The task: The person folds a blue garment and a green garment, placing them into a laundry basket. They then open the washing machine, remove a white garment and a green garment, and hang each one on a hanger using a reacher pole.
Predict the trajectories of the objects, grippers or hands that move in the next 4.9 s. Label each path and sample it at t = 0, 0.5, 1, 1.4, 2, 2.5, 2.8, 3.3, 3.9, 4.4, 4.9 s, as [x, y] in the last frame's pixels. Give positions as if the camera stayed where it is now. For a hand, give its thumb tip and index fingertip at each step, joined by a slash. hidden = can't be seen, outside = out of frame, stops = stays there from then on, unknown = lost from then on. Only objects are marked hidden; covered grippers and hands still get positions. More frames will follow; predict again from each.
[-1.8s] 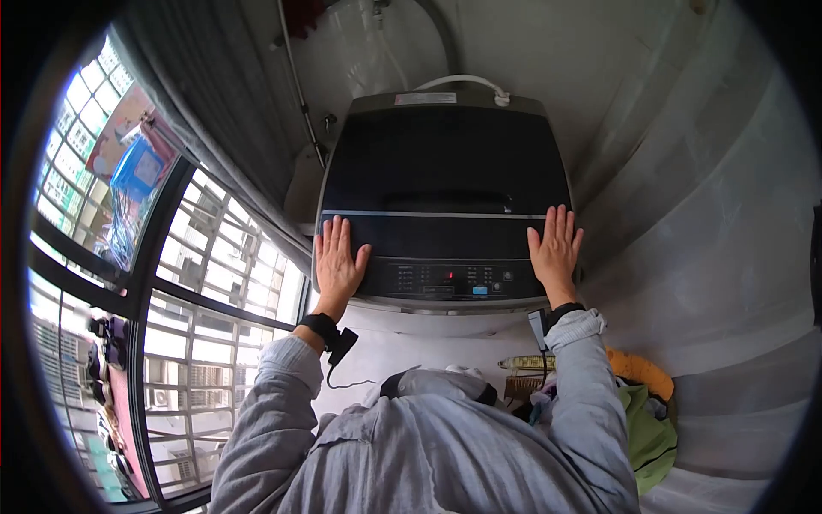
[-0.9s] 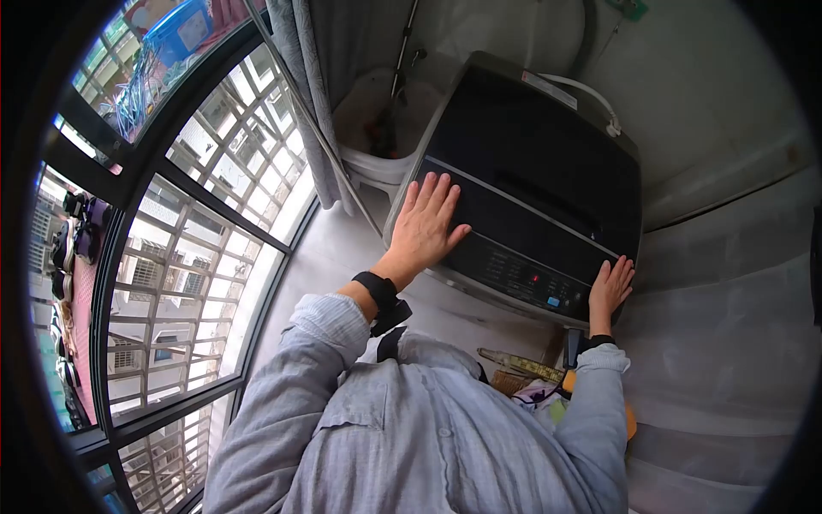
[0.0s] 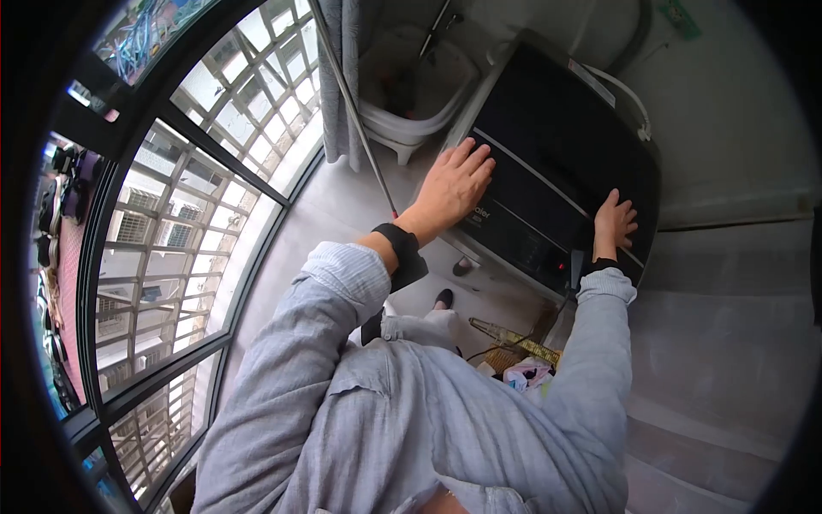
left hand: [484, 180]/[492, 161] [480, 181]/[487, 159] [479, 175]/[483, 153] [481, 173]/[484, 150] [488, 166]/[446, 135] [482, 164]/[447, 133] [478, 161]/[444, 133] [471, 150]/[447, 136] [468, 151]/[445, 139] [466, 152]/[443, 142] [474, 163]/[439, 146]
right hand: [611, 189]/[627, 198] [509, 110]/[526, 90] [539, 233]/[557, 200] [613, 258]/[635, 251] [619, 261]/[632, 252] stops

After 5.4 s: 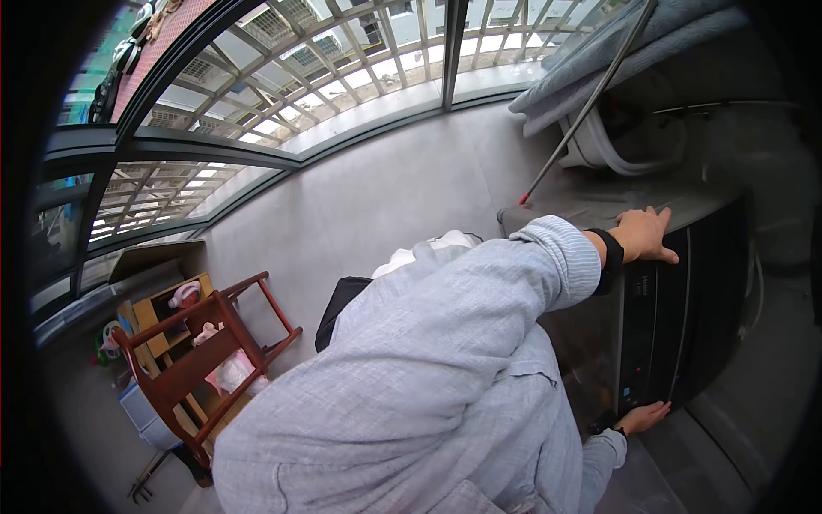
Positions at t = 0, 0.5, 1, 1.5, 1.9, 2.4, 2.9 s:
left hand: [672, 263]/[660, 214] [673, 257]/[661, 212] [677, 260]/[667, 212] [675, 245]/[666, 212] [681, 228]/[661, 208] [694, 240]/[668, 225] [694, 240]/[667, 225]
right hand: [663, 402]/[670, 401] [663, 402]/[670, 400] [662, 399]/[671, 401] [670, 367]/[681, 361] [664, 384]/[686, 376] [664, 384]/[688, 377] [659, 381]/[683, 371]

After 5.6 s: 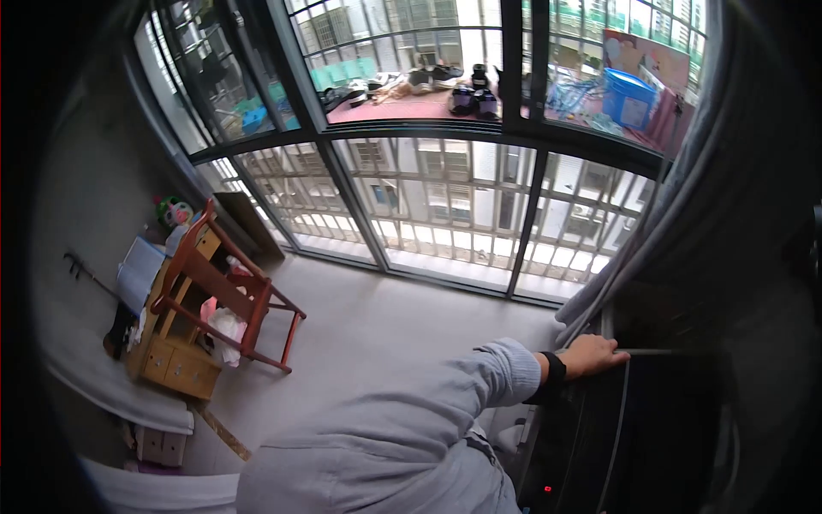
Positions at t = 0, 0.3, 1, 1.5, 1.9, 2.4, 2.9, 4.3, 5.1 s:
black washing machine lid: [649, 437] [649, 437] [649, 437] [649, 437] [649, 437] [649, 437] [649, 437] [649, 437] [648, 463]
left hand: [626, 360]/[608, 352] [627, 357]/[607, 354] [627, 358]/[607, 352] [628, 348]/[608, 352] [628, 350]/[607, 353] [627, 355]/[608, 352] [627, 353]/[606, 353] [627, 345]/[609, 347] [620, 333]/[611, 337]
right hand: [576, 513]/[606, 511] outside [580, 511]/[611, 503] [578, 499]/[609, 490] [576, 498]/[609, 489] [575, 499]/[609, 489] [574, 499]/[608, 487] [578, 497]/[607, 487] [628, 509]/[660, 497]

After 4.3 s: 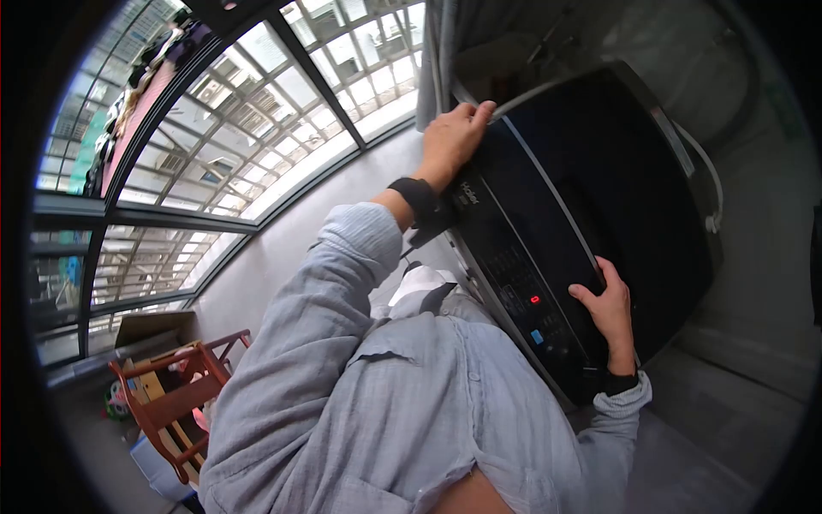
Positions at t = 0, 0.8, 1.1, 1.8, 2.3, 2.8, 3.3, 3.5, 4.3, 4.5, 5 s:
black washing machine lid: [597, 212] [620, 210] [708, 205] [718, 228] hidden hidden hidden hidden [801, 348] stops
white garment: hidden hidden hidden [519, 194] [519, 194] [519, 194] [499, 198] [518, 196] [696, 226] [638, 273] [311, 116]
green patterned garment: hidden hidden hidden hidden hidden hidden hidden hidden [633, 333] [497, 395] [193, 105]
left hand: [490, 104]/[474, 119] [473, 98]/[468, 109] [483, 104]/[472, 113] [485, 112]/[474, 121] [490, 119]/[478, 126] [478, 121]/[471, 124] [487, 123]/[471, 124] [485, 123]/[478, 123] [630, 221]/[637, 135] [572, 112]/[619, 122] [232, 96]/[259, 80]
right hand: [574, 289]/[595, 258] [639, 274]/[664, 242] [679, 215]/[696, 196] [671, 161]/[678, 152] [558, 175]/[558, 180] [493, 211]/[494, 209] [466, 221]/[473, 214] [489, 223]/[493, 210] [745, 307]/[740, 237] [772, 221]/[732, 145] [558, 234]/[574, 199]

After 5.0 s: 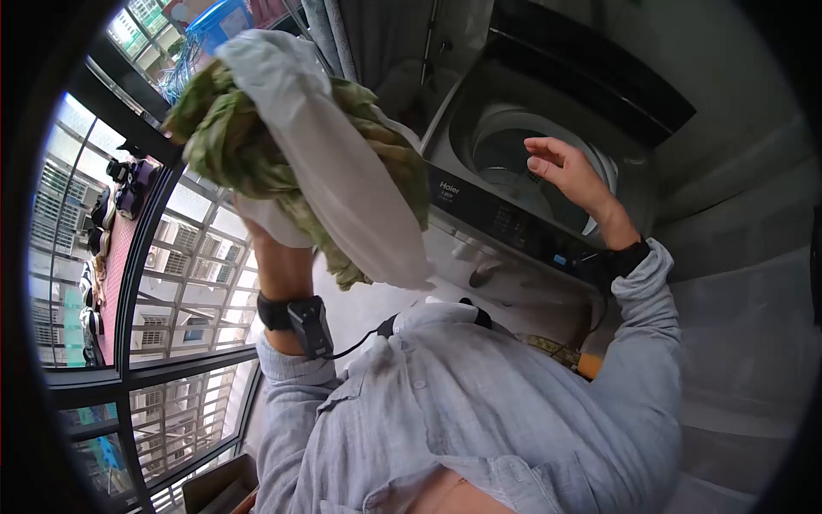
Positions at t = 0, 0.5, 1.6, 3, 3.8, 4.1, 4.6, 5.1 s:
black washing machine lid: [591, 67] [591, 67] [580, 125] [506, 138] stops
white garment: [334, 161] [383, 212] [364, 180] [471, 130] [248, 173] [229, 234] [201, 275] [167, 259]
green patterned garment: [263, 154] [316, 240] [298, 239] [542, 148] [595, 131] stops
left hand: [255, 171]/[276, 152] [318, 241]/[331, 234] [280, 250]/[293, 240] [443, 57]/[456, 74] [177, 126]/[201, 106] [149, 226]/[164, 214] [202, 292]/[203, 274] [174, 264]/[172, 255]
right hand: [526, 164]/[521, 141] [470, 251]/[458, 227] [593, 160]/[589, 116] [558, 119]/[559, 118] [459, 121]/[461, 86] [250, 181]/[247, 175] [177, 231]/[186, 239] [159, 241]/[171, 239]

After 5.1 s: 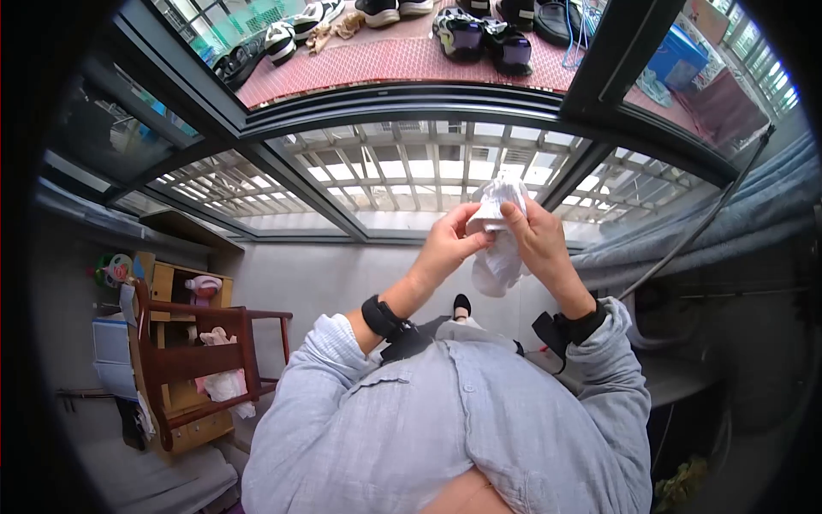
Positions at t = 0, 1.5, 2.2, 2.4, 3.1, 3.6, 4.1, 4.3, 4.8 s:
white garment: [498, 231] [214, 116] [278, 192] [281, 194] [287, 162] [288, 165] [300, 146] [330, 146] [366, 131]
blue wire hanger: hidden hidden hidden hidden outside outside [342, 108] [383, 90] [476, 52]
left hand: [488, 233]/[488, 209] [147, 170]/[137, 160] [222, 182]/[224, 176] [240, 182]/[238, 174] [241, 153]/[240, 149] [259, 141]/[262, 139] [291, 98]/[302, 95] [329, 101]/[323, 93] [353, 23]/[352, 27]
right hand: [512, 200]/[510, 201] [315, 57]/[300, 43] outside/[397, 2] outside/[523, 1] outside outside [359, 107]/[367, 103] [387, 80]/[397, 78] [428, 213]/[440, 195]

